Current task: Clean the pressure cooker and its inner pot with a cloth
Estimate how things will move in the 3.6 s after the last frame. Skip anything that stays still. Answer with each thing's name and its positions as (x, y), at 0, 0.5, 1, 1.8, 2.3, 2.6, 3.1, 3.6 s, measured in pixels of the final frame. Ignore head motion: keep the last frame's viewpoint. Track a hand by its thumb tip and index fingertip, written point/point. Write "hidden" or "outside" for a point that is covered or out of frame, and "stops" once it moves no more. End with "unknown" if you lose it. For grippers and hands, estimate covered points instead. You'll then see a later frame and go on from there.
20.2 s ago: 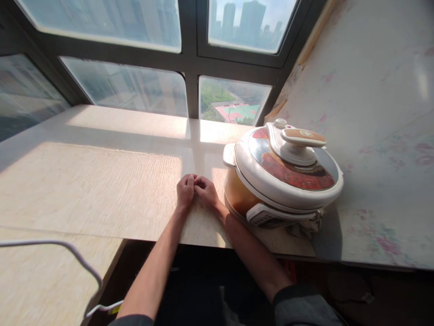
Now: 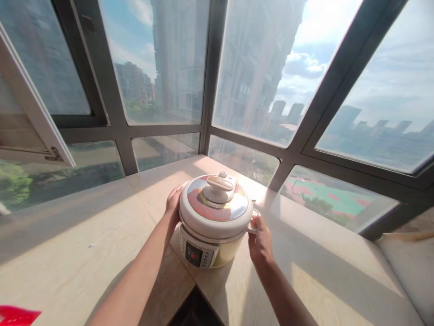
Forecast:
white and gold pressure cooker: (214, 220) (240, 242) (298, 280) (327, 290) (327, 288) (328, 292) (326, 290) (322, 289)
left hand: (185, 187)/(185, 184) (208, 199)/(208, 193) (251, 217)/(249, 211) (272, 221)/(266, 215) stops
right hand: (252, 215)/(251, 218) (289, 244)/(289, 242) (374, 291)/(370, 292) outside outside/(424, 322) outside outside outside/(411, 322)

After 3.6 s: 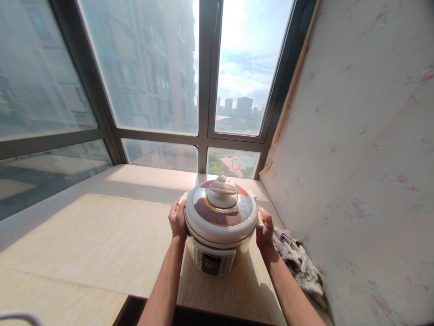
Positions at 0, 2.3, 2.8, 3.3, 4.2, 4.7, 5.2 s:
left hand: (184, 200)/(183, 198) (183, 201)/(182, 200) (183, 201)/(182, 201) (184, 201)/(183, 208) (184, 202)/(184, 212) (177, 214)/(178, 220) (176, 213)/(178, 221)

